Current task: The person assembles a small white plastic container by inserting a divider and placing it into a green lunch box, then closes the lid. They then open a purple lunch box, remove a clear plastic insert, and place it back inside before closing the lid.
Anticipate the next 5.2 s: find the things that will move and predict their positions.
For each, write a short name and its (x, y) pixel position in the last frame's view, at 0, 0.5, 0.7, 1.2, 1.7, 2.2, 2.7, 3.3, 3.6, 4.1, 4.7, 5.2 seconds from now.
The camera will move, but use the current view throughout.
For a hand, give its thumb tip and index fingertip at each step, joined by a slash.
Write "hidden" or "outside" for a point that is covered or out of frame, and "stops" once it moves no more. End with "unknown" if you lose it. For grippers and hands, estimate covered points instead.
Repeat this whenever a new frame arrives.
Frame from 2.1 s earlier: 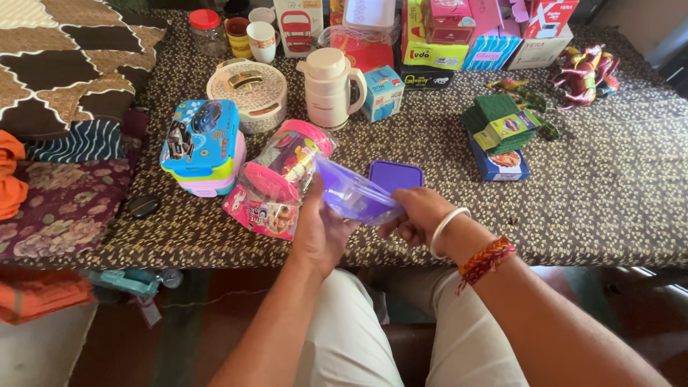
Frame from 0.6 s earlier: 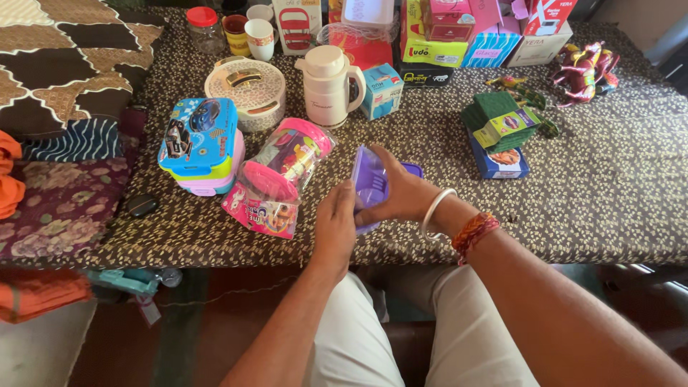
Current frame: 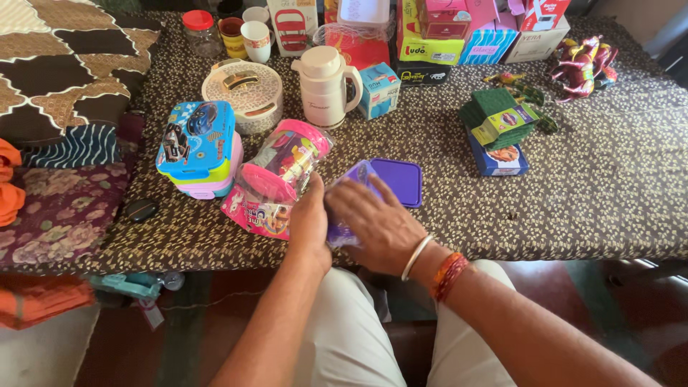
clear plastic container with purple divider: (350, 204) (354, 188) (358, 195) (356, 200) (352, 200) (363, 204) (356, 184) (350, 194) (346, 193) (344, 180) (340, 198) (369, 194)
left hand: (312, 177)/(330, 181) (325, 185)/(340, 181) (331, 181)/(345, 189) (319, 181)/(334, 177) (316, 177)/(328, 192) (334, 183)/(345, 203) (320, 178)/(332, 193) (304, 172)/(316, 180) (296, 178)/(320, 177) (289, 182)/(332, 170) (301, 178)/(330, 175) (338, 183)/(342, 187)
right hand: (344, 249)/(331, 195) (350, 233)/(340, 192) (353, 226)/(366, 161) (367, 210)/(349, 172) (345, 241)/(361, 169) (352, 223)/(358, 184) (341, 222)/(384, 148) (364, 202)/(385, 156) (355, 218)/(376, 183) (348, 232)/(345, 224) (358, 219)/(351, 209) (406, 165)/(391, 168)

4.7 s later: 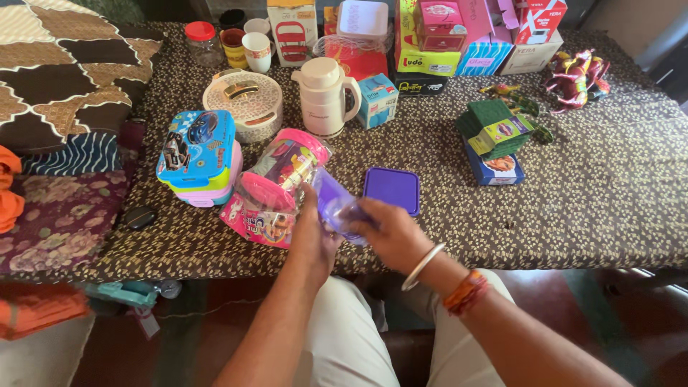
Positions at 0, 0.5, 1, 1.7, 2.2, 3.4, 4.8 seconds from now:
clear plastic container with purple divider: (339, 206) (368, 202) (368, 203) (353, 216) (340, 199) (354, 216) (364, 229)
square purple lid: (391, 191) (391, 191) (391, 191) (391, 191) (391, 191) (391, 188) (317, 204)
left hand: (300, 187)/(329, 184) (337, 192)/(341, 196) (358, 197)/(351, 193) (310, 202)/(336, 207) (304, 196)/(327, 193) (354, 242)/(361, 236) (268, 179)/(325, 169)
right hand: (356, 227)/(350, 218) (404, 174)/(389, 177) (380, 187)/(382, 188) (361, 199)/(393, 164) (326, 234)/(334, 174) (404, 223)/(402, 209) (369, 208)/(369, 192)

